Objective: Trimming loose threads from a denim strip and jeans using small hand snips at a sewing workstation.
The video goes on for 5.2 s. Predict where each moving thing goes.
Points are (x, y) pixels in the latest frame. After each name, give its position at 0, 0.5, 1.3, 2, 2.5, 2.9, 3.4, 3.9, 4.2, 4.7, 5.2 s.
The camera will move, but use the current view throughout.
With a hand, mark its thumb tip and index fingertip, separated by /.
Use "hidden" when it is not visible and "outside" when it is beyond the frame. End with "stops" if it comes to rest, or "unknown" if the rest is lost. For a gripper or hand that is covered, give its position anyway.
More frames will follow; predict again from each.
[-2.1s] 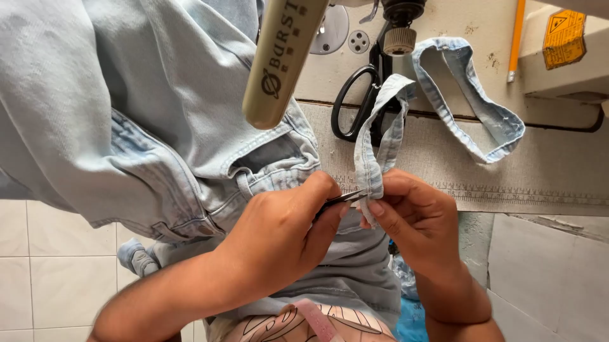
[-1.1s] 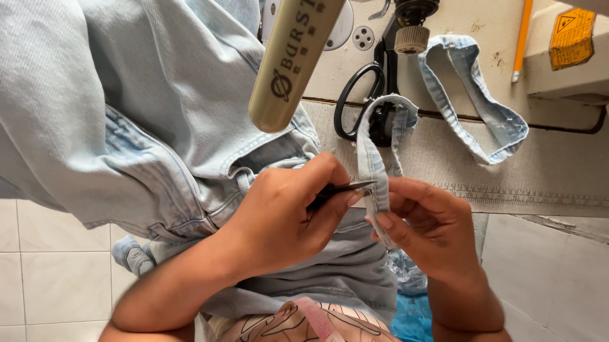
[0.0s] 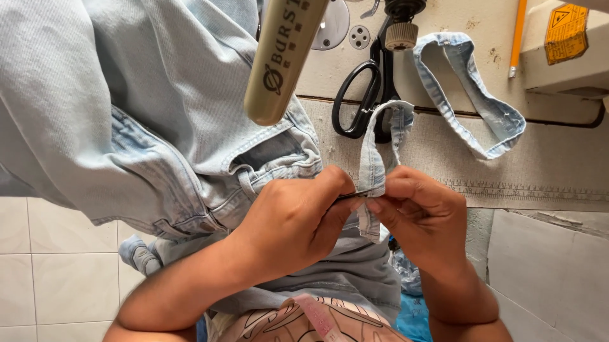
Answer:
light blue denim hem loop: (375, 169) (381, 170) (371, 170) (374, 169) (372, 171) (370, 175) (373, 173) (369, 176) (374, 181) (366, 183) (369, 176)
small black thread snips: (343, 198) (339, 198) (340, 198) (337, 191) (328, 192) (333, 199) (336, 195) (334, 195) (337, 204) (332, 212) (338, 198)
left hand: (354, 202)/(341, 198) (357, 206)/(344, 203) (349, 203)/(337, 196) (353, 195)/(338, 194) (349, 195)/(333, 198) (352, 203)/(333, 203) (350, 199)/(334, 197) (353, 199)/(335, 198) (355, 208)/(342, 204) (348, 212)/(336, 211) (351, 208)/(339, 196)
right hand: (368, 204)/(380, 204) (378, 211)/(392, 213) (364, 206)/(370, 198) (366, 198)/(364, 192) (372, 212)/(377, 198) (370, 216)/(378, 219) (372, 197)/(377, 193) (366, 211)/(372, 210) (377, 220)/(374, 211) (366, 225)/(363, 217) (372, 211)/(366, 190)

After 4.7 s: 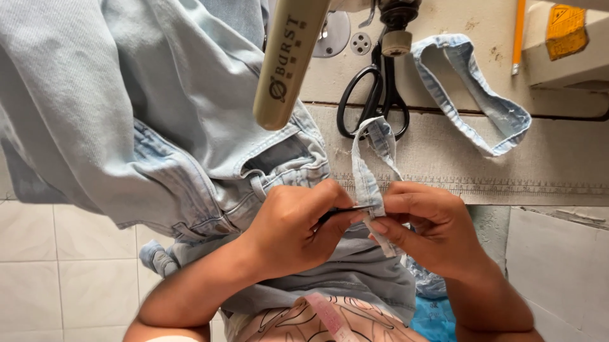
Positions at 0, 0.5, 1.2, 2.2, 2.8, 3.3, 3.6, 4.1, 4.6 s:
light blue denim hem loop: (371, 184) (375, 177) (376, 183) (362, 144) (366, 138) (359, 156) (362, 159) (358, 172) (363, 163)
small black thread snips: (339, 212) (344, 199) (343, 204) (325, 142) (336, 154) (328, 157) (327, 158) (329, 180) (326, 181)
left hand: (354, 212)/(343, 211) (357, 208)/(346, 197) (364, 208)/(345, 212) (369, 141)/(348, 151) (365, 153)/(356, 160) (354, 149)/(352, 155) (355, 152)/(351, 156) (353, 182)/(348, 183) (354, 185)/(356, 153)
right hand: (372, 224)/(370, 218) (378, 211)/(372, 192) (381, 219)/(385, 212) (391, 158)/(404, 154) (373, 155)/(380, 151) (382, 174)/(380, 180) (420, 163)/(415, 160) (467, 127)/(489, 131) (437, 133)/(415, 113)

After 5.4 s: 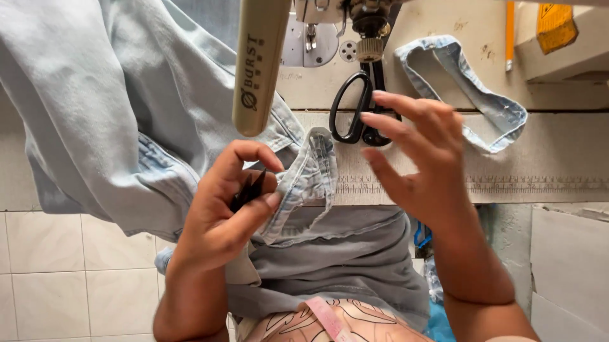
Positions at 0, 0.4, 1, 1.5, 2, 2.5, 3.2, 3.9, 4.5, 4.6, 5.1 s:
light blue denim hem loop: (304, 184) (298, 185) (379, 145) (345, 127) (350, 145) (338, 163) (335, 173) (342, 184) (346, 165) (345, 162) (338, 160)
small black thread snips: (249, 192) (163, 165) (280, 194) (274, 183) (317, 195) (298, 211) (290, 195) (301, 200) (314, 182) (329, 189) (329, 188)
left hand: (277, 192)/(279, 172) (204, 141)/(206, 131) (320, 200)/(320, 182) (311, 183)/(313, 152) (347, 192)/(341, 182) (325, 210)/(327, 211) (314, 192)/(313, 204) (322, 202)/(324, 199) (321, 184)/(318, 152) (341, 193)/(331, 160) (336, 189)/(329, 159)
right hand: (362, 147)/(364, 122) (359, 163)/(352, 156) (439, 133)/(453, 128) (353, 193)/(332, 160) (335, 207)/(364, 174) (349, 196)/(338, 184) (377, 210)/(368, 211) (359, 200)/(333, 163) (374, 172)/(367, 164) (371, 172)/(367, 167) (364, 176)/(362, 168)

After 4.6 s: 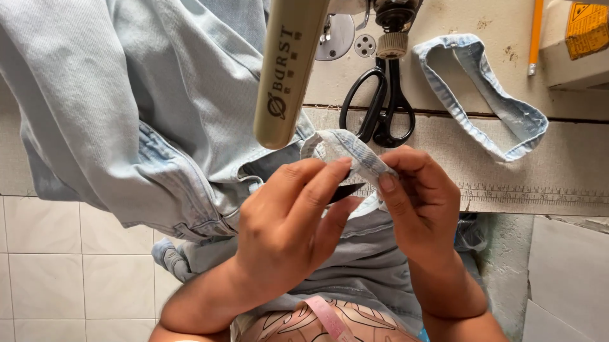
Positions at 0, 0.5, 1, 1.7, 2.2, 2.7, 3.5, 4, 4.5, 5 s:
light blue denim hem loop: (358, 163) (350, 161) (339, 171) (347, 163) (345, 160) (347, 168) (336, 161) (338, 161) (328, 161) (331, 164)
small black thread snips: (341, 193) (341, 191) (281, 188) (335, 193) (333, 191) (294, 191) (282, 168) (280, 166) (262, 157) (268, 175)
left hand: (353, 197)/(344, 162) (348, 192)/(342, 161) (304, 177)/(308, 144) (340, 193)/(338, 166) (340, 191)/(339, 168) (327, 193)/(322, 158) (340, 166)/(306, 152) (339, 155)/(308, 159) (319, 155)/(288, 152) (322, 161)/(292, 174)
right hand: (384, 175)/(379, 170) (376, 179)/(373, 170) (360, 186)/(357, 185) (367, 179)/(363, 174) (360, 180)/(357, 172) (366, 177)/(360, 170) (364, 165)/(363, 165) (370, 161)/(373, 160) (361, 161)/(360, 158) (375, 153)/(370, 151)

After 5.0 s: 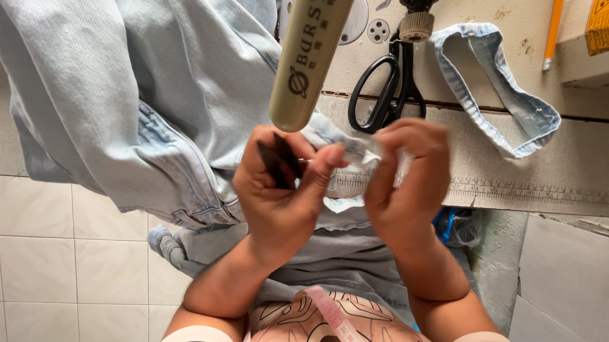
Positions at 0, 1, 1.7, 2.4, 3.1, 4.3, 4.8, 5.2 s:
light blue denim hem loop: (346, 154) (351, 146) (365, 145) (369, 148) (335, 163) (349, 149) (347, 147) (353, 143)
small black thread snips: (280, 162) (295, 162) (340, 174) (360, 168) (282, 148) (337, 183) (298, 162) (318, 173)
left hand: (337, 150)/(305, 163) (347, 152)/(319, 162) (353, 183)/(346, 147) (356, 176)/(354, 150) (301, 129)/(295, 117) (345, 154)/(345, 127) (344, 149)/(315, 111) (354, 150)/(335, 120)
right hand: (392, 145)/(386, 142) (387, 142)/(382, 140) (391, 157)/(379, 158) (395, 161)/(386, 155) (361, 181)/(352, 178) (375, 151)/(370, 149) (383, 148)/(379, 146) (383, 143)/(378, 143)

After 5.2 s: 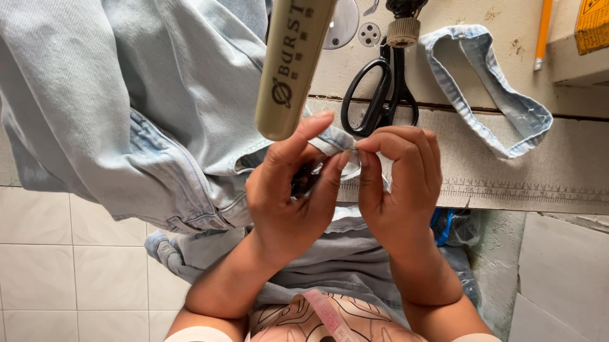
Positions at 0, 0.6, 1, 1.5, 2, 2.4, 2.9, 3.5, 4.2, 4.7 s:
light blue denim hem loop: (339, 148) (333, 136) (340, 145) (350, 136) (324, 156) (336, 159) (341, 159) (334, 172) (355, 178) (342, 169)
small black thread snips: (304, 179) (317, 185) (288, 163) (337, 164) (270, 154) (286, 168) (301, 162) (247, 129) (322, 174) (243, 141)
left hand: (340, 155)/(319, 126) (337, 147)/(326, 153) (330, 148)/(297, 117) (345, 166)/(334, 142) (290, 145)/(281, 121) (331, 160)/(318, 112) (345, 162)/(325, 121) (284, 126)/(265, 81) (355, 173)/(370, 130) (278, 110)/(266, 92)
right hand: (369, 147)/(364, 147) (376, 129)/(369, 132) (360, 153)/(351, 137) (369, 155)/(368, 152) (343, 170)/(345, 169) (363, 142)/(364, 132) (371, 156)/(369, 159) (376, 177)/(361, 170) (379, 192)/(363, 170) (390, 220)/(382, 206)

